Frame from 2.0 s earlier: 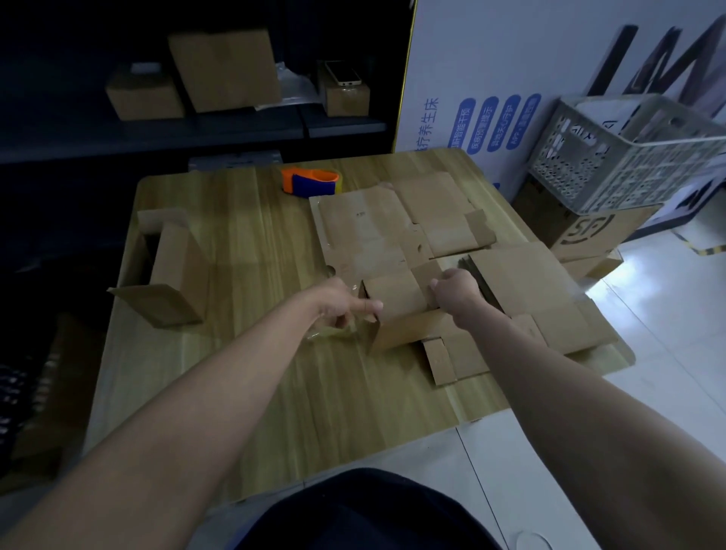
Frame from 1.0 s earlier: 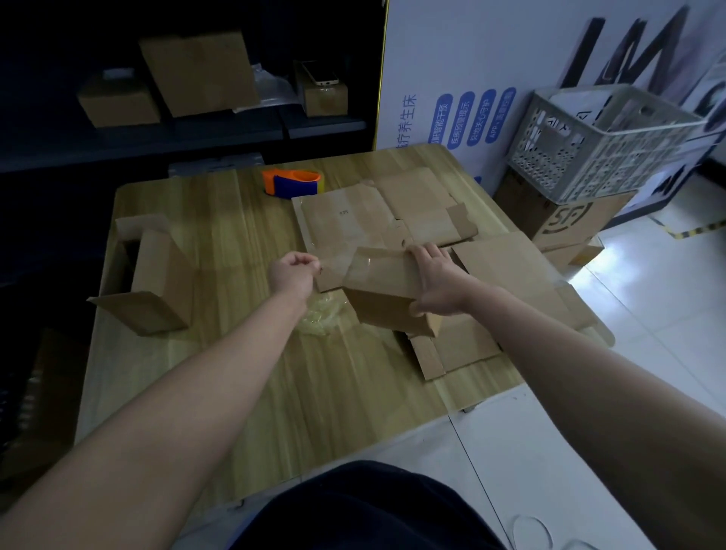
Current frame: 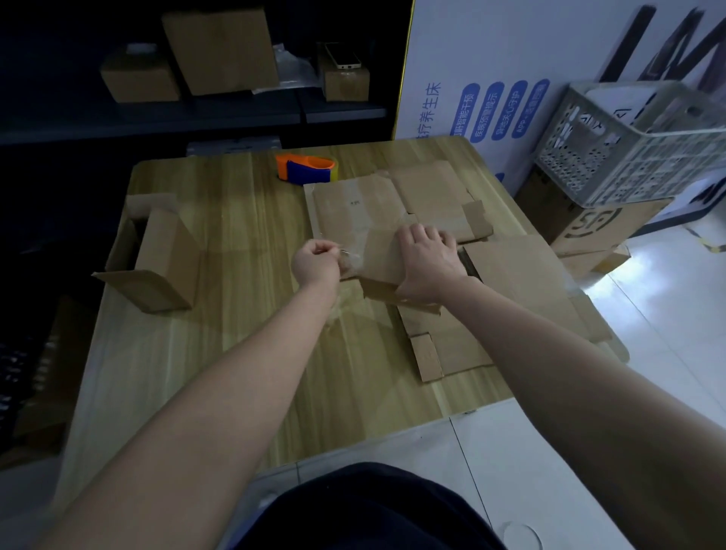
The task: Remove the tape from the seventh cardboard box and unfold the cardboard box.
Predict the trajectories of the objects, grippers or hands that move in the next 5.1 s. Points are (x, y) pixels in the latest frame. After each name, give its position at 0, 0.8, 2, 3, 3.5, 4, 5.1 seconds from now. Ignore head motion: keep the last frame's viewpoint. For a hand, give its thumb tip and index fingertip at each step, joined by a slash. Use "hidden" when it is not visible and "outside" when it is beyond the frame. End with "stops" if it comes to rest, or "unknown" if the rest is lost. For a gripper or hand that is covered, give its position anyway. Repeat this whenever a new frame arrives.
small brown cardboard box: (391, 270) (396, 238) (309, 283) (334, 304) (341, 307) (343, 289) (346, 250)
crumpled wad of clear tape: hidden (321, 308) (252, 334) (235, 339) stops
strip of clear tape: (349, 261) (340, 318) hidden hidden hidden hidden hidden
left hand: (327, 256)/(333, 250) (341, 310)/(338, 305) (261, 322)/(247, 289) (317, 288)/(302, 272) (328, 296)/(303, 282) (319, 288)/(311, 266) (305, 244)/(320, 259)
right hand: (393, 290)/(400, 232) (411, 267)/(427, 211) (329, 302)/(319, 253) (316, 312)/(340, 262) (338, 301)/(350, 284) (362, 275)/(366, 289) (356, 258)/(396, 225)

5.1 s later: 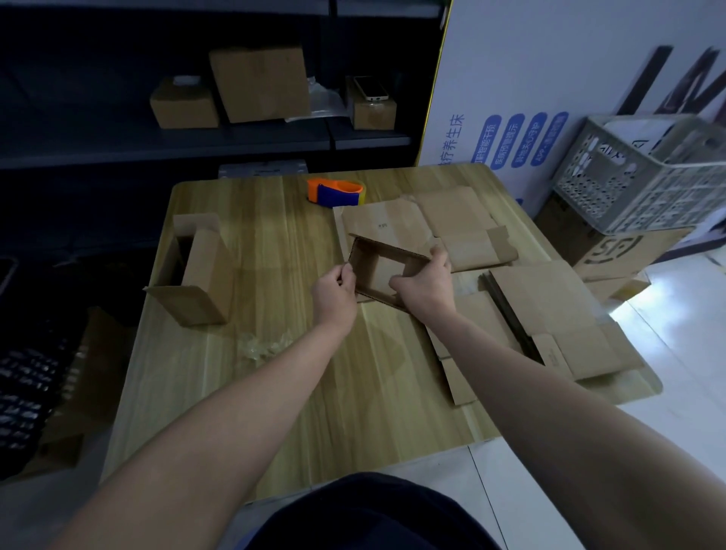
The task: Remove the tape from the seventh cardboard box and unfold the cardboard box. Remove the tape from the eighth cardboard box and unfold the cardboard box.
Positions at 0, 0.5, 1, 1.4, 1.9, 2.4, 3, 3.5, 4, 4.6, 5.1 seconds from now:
small brown cardboard box: (386, 272) (377, 311) (455, 323) (485, 342) (481, 343) (482, 366) stops
narrow brown cardboard box: (193, 273) (193, 273) (193, 273) (193, 273) (193, 273) (193, 273) (193, 273) (200, 268) (294, 257) (440, 296) (436, 318)
left hand: (345, 265)/(359, 280) (357, 298)/(349, 288) (422, 326)/(407, 313) (461, 349)/(433, 328) (451, 353)/(437, 315) (406, 302)/(405, 282) (153, 283)/(135, 243) (112, 311)/(93, 277) (275, 304)/(231, 236) (437, 322)/(415, 264) (422, 316)/(411, 292)
right hand: (394, 280)/(431, 249) (379, 317)/(366, 308) (474, 315)/(491, 303) (490, 340)/(494, 318) (484, 346)/(483, 324) (447, 296)/(445, 275) (190, 266)/(185, 231) (197, 286)/(189, 283) (299, 209)/(306, 209) (438, 299)/(455, 230) (442, 341)/(443, 272)

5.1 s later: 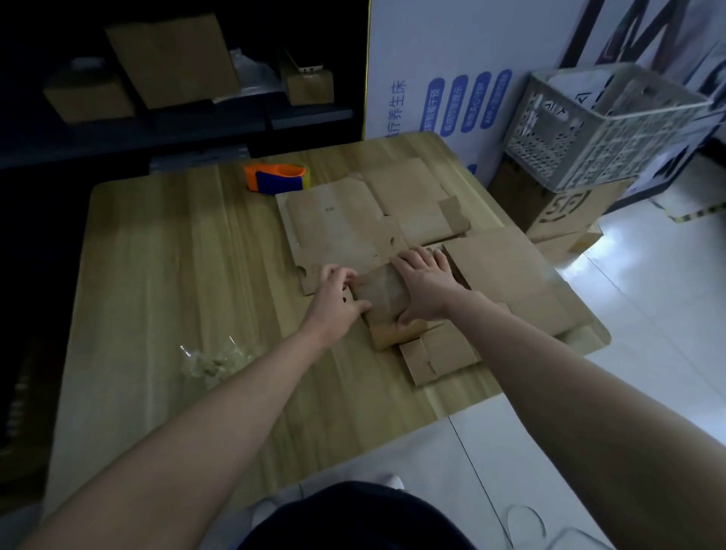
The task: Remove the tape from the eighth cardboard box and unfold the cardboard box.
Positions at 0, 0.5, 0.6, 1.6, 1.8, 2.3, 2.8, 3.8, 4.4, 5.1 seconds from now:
narrow brown cardboard box: (389, 302) (392, 305) (392, 305) (390, 305) (391, 305) (391, 305) (392, 305) (393, 309) (389, 303) (374, 273)
strip of clear tape: hidden hidden hidden hidden hidden hidden hidden (381, 291) (352, 293) (316, 276)
left hand: (372, 304)/(358, 280) (361, 297)/(355, 295) (358, 295)/(354, 297) (351, 291)/(351, 294) (355, 287)/(359, 288) (363, 289)/(365, 287) (357, 281)/(358, 287) (391, 291)/(388, 286) (348, 296)/(328, 288) (282, 277)/(278, 268)
right hand: (395, 327)/(390, 254) (391, 332)/(385, 258) (391, 332)/(385, 257) (389, 330)/(385, 256) (389, 330)/(385, 255) (392, 330)/(388, 255) (389, 330)/(383, 256) (392, 331)/(386, 256) (393, 326)/(391, 254) (378, 294)/(387, 220)

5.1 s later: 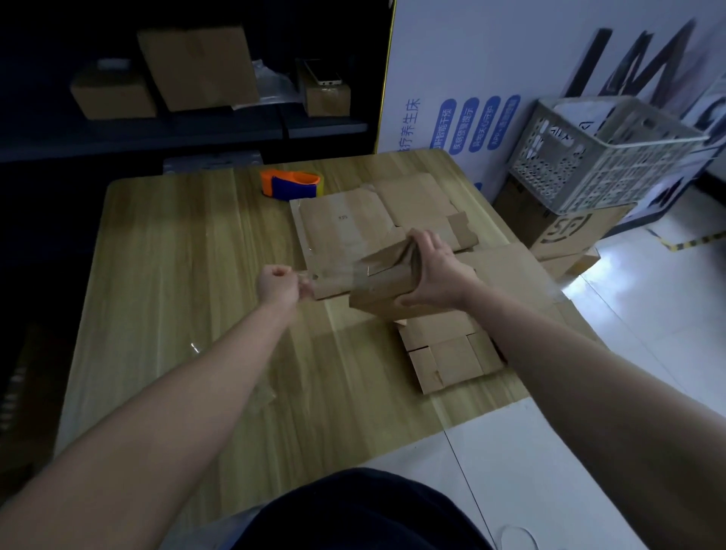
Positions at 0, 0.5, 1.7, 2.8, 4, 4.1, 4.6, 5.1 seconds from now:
narrow brown cardboard box: (388, 281) (367, 293) (319, 260) (270, 300) (286, 259) (291, 257) (329, 294) (334, 281)
crumpled wad of clear tape: (221, 369) (221, 369) (221, 369) (230, 373) (228, 332) stops
strip of clear tape: (331, 281) (345, 283) (243, 275) (230, 359) hidden hidden hidden hidden
left hand: (297, 280)/(295, 271) (334, 272)/(331, 272) (222, 282)/(217, 281) (238, 377)/(234, 350) (203, 325)/(204, 307) (196, 320)/(193, 297) (326, 281)/(293, 263) (313, 282)/(291, 272)
right hand: (394, 301)/(405, 230) (367, 315)/(387, 247) (355, 293)/(352, 228) (301, 330)/(304, 267) (306, 293)/(324, 232) (308, 291)/(329, 230) (327, 311)/(347, 264) (356, 255)/(361, 272)

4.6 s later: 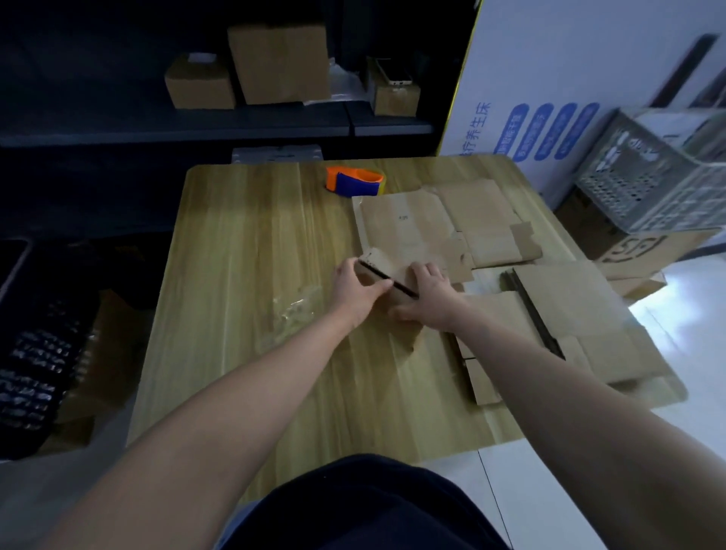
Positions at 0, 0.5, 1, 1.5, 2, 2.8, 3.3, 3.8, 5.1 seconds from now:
narrow brown cardboard box: (392, 293) (400, 280) (399, 280) (396, 267) (401, 247) (412, 287) (404, 372) (401, 375) (486, 345)
left hand: (392, 280)/(360, 259) (379, 279)/(359, 267) (374, 266)/(353, 260) (379, 262)/(368, 262) (345, 238)/(365, 254) (375, 280)/(365, 269) (381, 370)/(350, 342) (386, 383)/(381, 339) (467, 334)/(440, 331)
right hand: (391, 310)/(412, 265) (428, 257)/(428, 274) (420, 255)/(421, 258) (407, 242)/(410, 241) (427, 260)/(469, 226) (451, 284)/(473, 269) (442, 369)/(452, 345) (425, 381)/(412, 334) (525, 341)/(527, 311)

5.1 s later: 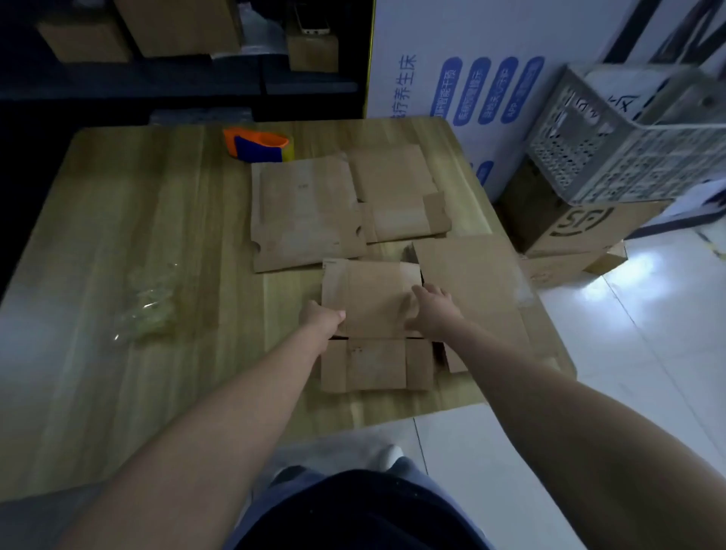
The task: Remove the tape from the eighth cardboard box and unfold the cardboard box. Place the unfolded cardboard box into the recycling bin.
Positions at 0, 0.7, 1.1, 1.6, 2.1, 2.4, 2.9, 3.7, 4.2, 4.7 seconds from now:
narrow brown cardboard box: (372, 324) (368, 329) (337, 321) (340, 310) (340, 310) (340, 310) (340, 310) (340, 310) hidden hidden
flattened cardboard box with pale stripe: (306, 212) (306, 212) (306, 212) (306, 212) (306, 212) (307, 208) (310, 217) (399, 103) (653, 95) (721, 82)
plain flattened cardboard box: (397, 192) (397, 192) (397, 192) (397, 192) (397, 192) (396, 192) (398, 199) (508, 110) outside outside
left hand: (343, 313)/(322, 310) (342, 314)/(311, 315) (312, 307)/(293, 310) (323, 285)/(290, 281) (318, 217)/(290, 219) (298, 211)/(253, 212) (302, 218)/(258, 227) (376, 101)/(358, 104) (637, 96)/(630, 95) (725, 73)/(696, 74)
right hand: (401, 322)/(414, 289) (402, 325)/(396, 285) (397, 294)/(395, 275) (429, 273)/(428, 256) (416, 205)/(416, 187) (402, 192)/(416, 176) (403, 195)/(433, 192) (555, 106)/(555, 111) outside outside

